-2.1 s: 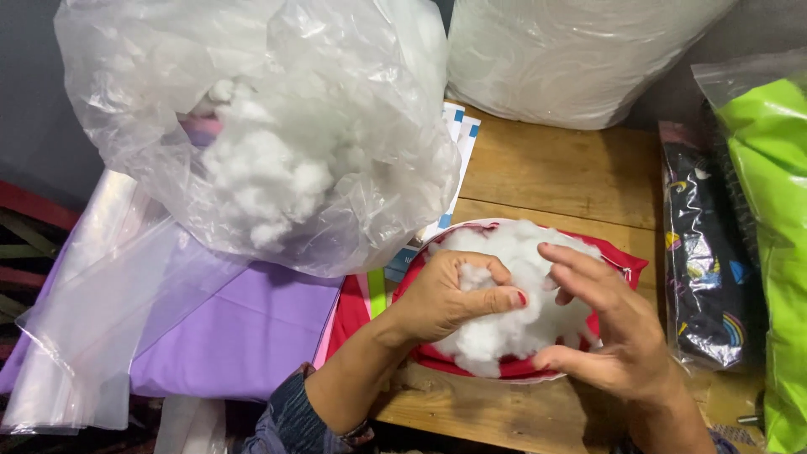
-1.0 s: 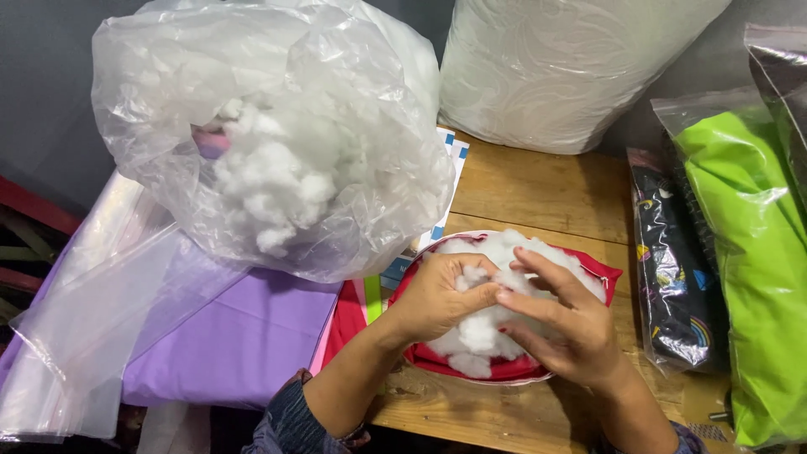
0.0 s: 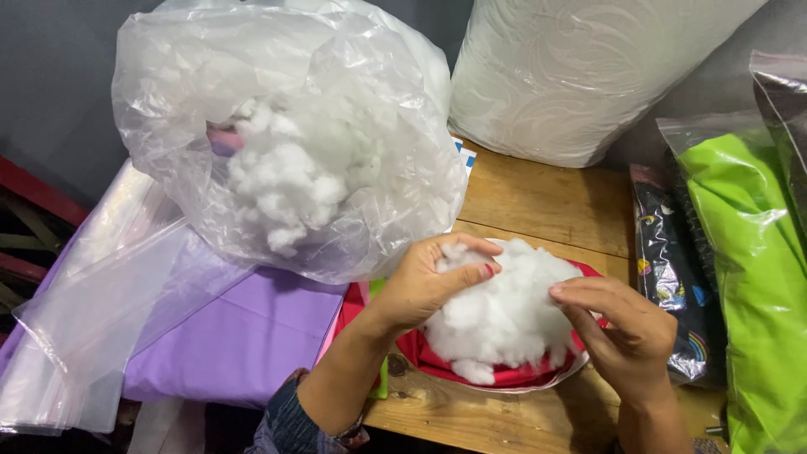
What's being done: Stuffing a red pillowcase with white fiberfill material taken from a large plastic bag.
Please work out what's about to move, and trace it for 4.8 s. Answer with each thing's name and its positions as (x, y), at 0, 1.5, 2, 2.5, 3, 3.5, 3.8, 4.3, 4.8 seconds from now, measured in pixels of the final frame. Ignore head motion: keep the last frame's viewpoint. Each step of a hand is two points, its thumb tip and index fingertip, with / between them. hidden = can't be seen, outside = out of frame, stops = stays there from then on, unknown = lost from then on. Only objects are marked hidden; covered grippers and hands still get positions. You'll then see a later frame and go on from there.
white fiberfill clump: (464, 261) (484, 264) (494, 273) (519, 296) (506, 288) (538, 298) (546, 284) (554, 277) (539, 277)
left hand: (494, 270)/(500, 255) (489, 279)/(499, 254) (477, 279)/(493, 254) (525, 307)/(521, 293) (512, 304)/(530, 289) (525, 314)/(534, 275) (501, 288)/(509, 264) (475, 279)/(494, 238) (503, 281)/(507, 243)
right hand: (561, 300)/(558, 296) (614, 309)/(620, 300) (500, 327)/(500, 324) (538, 319)/(552, 309) (605, 299)/(608, 298) (572, 315)/(577, 317) (639, 308)/(641, 299) (646, 295)/(664, 271) (633, 296)/(643, 279)

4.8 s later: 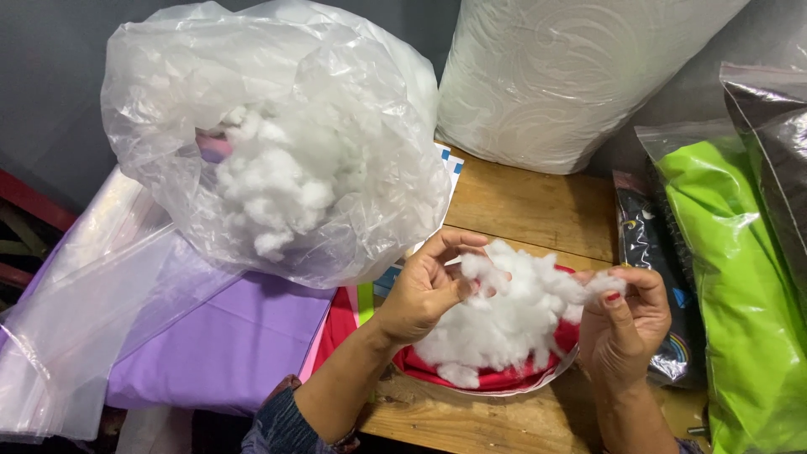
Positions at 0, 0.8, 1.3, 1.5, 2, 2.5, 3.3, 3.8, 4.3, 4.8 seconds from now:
white fiberfill clump: (517, 279) (527, 316) (554, 300) (593, 295) (507, 323) hidden hidden hidden hidden hidden
left hand: (482, 283)/(485, 246) (510, 316)/(516, 286) (485, 286)/(487, 278) (464, 273)/(480, 269) (478, 327)/(496, 294) (476, 314)/(498, 292) (493, 356)/(497, 324) (477, 352)/(503, 318) (480, 339)/(504, 309) (514, 360)/(514, 300)
right hand: (607, 295)/(618, 280) (523, 321)/(531, 302) (592, 308)/(595, 304) (611, 302)/(615, 297) (507, 337)/(489, 325) (572, 269)/(562, 251) (502, 309)/(491, 281) (510, 308)/(510, 270) (516, 302)/(516, 275) (524, 309)/(526, 278)

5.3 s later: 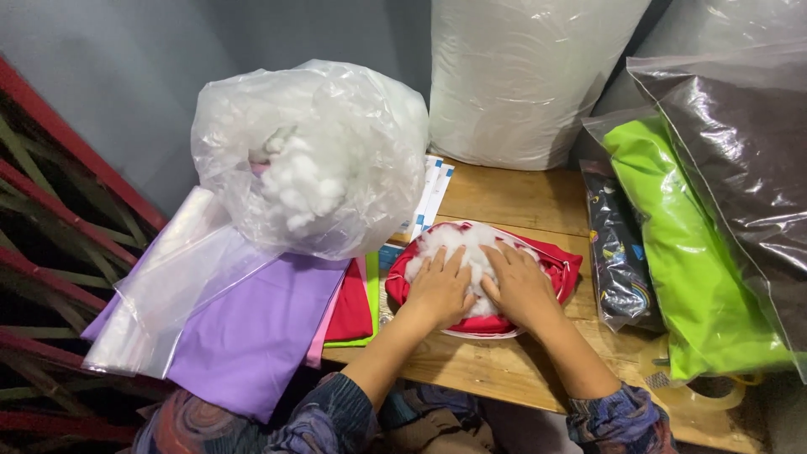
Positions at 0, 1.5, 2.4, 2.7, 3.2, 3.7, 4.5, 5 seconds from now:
white fiberfill clump: hidden (315, 190) (321, 147) (322, 125) (436, 163) (455, 185) (436, 190) (416, 180)
left hand: (473, 298)/(468, 267) (306, 203)/(302, 179) (338, 179)/(288, 111) (314, 163)/(299, 132) (431, 197)/(422, 116) (473, 191)/(481, 179) (449, 206)/(452, 193) (425, 193)/(434, 179)
right hand: (481, 279)/(484, 251) (335, 182)/(328, 180) (318, 157)/(310, 135) (329, 141)/(318, 111) (445, 188)/(446, 152) (492, 226)/(483, 189) (518, 193)/(495, 186) (514, 218)/(506, 210)

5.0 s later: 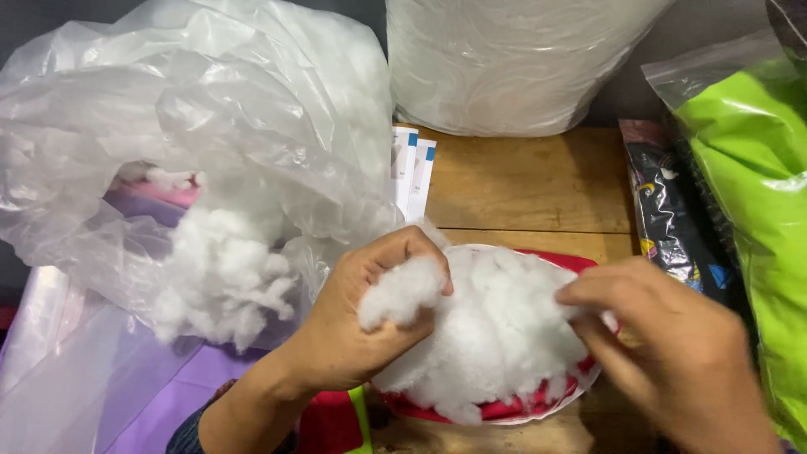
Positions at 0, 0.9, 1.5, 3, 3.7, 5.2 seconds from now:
white fiberfill clump: (402, 293) (474, 309) (439, 314) (485, 333) (471, 298) (458, 304)
left hand: (423, 315)/(438, 296) (468, 323)/(487, 309) (484, 360)/(478, 320) (459, 336)/(493, 315) (516, 339)/(511, 296) (482, 374)/(486, 316)
right hand: (579, 315)/(566, 306) (512, 375)/(502, 318) (576, 359)/(546, 343) (523, 326)/(521, 295) (601, 349)/(582, 273) (631, 292)/(623, 281)

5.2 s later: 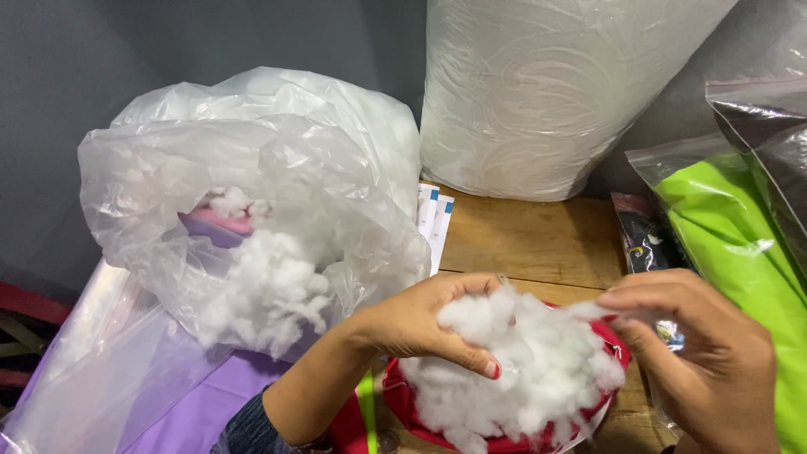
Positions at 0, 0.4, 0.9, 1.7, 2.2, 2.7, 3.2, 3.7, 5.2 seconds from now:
white fiberfill clump: (477, 315) (473, 303) (465, 307) (477, 336) (456, 296) (476, 318) (494, 367) (472, 324) (465, 287)
left hand: (494, 371)/(498, 328) (486, 349)/(503, 300) (490, 355)/(486, 312) (483, 365)/(492, 327) (489, 331)/(491, 305) (502, 343)/(493, 333) (482, 378)/(502, 365) (473, 350)/(501, 332) (490, 324)/(499, 285)
right hand: (612, 316)/(606, 306) (592, 347)/(563, 325) (584, 377)/(565, 344) (575, 370)/(550, 338) (519, 398)/(505, 365) (537, 380)/(527, 340) (559, 353)/(546, 348) (533, 368)/(547, 360) (533, 386)/(530, 368)

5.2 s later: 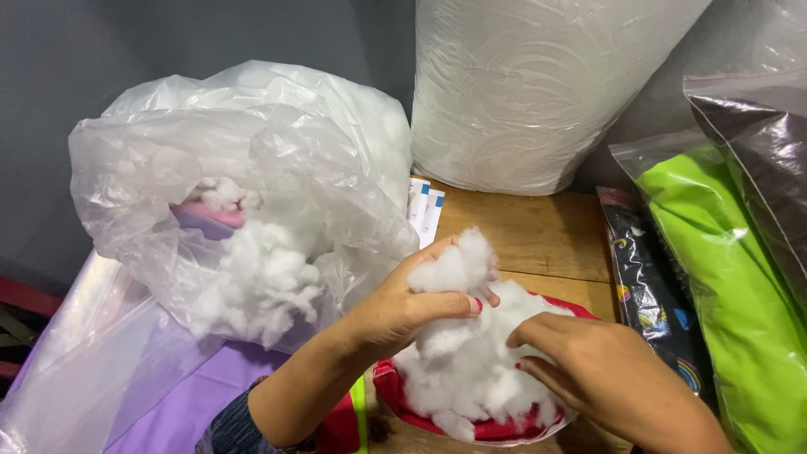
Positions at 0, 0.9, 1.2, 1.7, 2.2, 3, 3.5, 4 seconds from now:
white fiberfill clump: (454, 271) (458, 265) (444, 249) (469, 272) (494, 328) (448, 286) (464, 290) (478, 334)
left hand: (478, 306)/(487, 269) (486, 288)/(481, 268) (464, 269)/(467, 244) (479, 296)/(512, 289) (497, 359)/(541, 297) (471, 311)/(492, 249) (471, 316)/(508, 277) (463, 367)/(518, 264)
right hand: (520, 369)/(517, 352) (560, 368)/(550, 355) (637, 343)/(628, 338) (515, 355)/(501, 331) (531, 345)/(522, 319) (471, 369)/(466, 367) (513, 394)/(506, 337) (521, 343)/(513, 327)

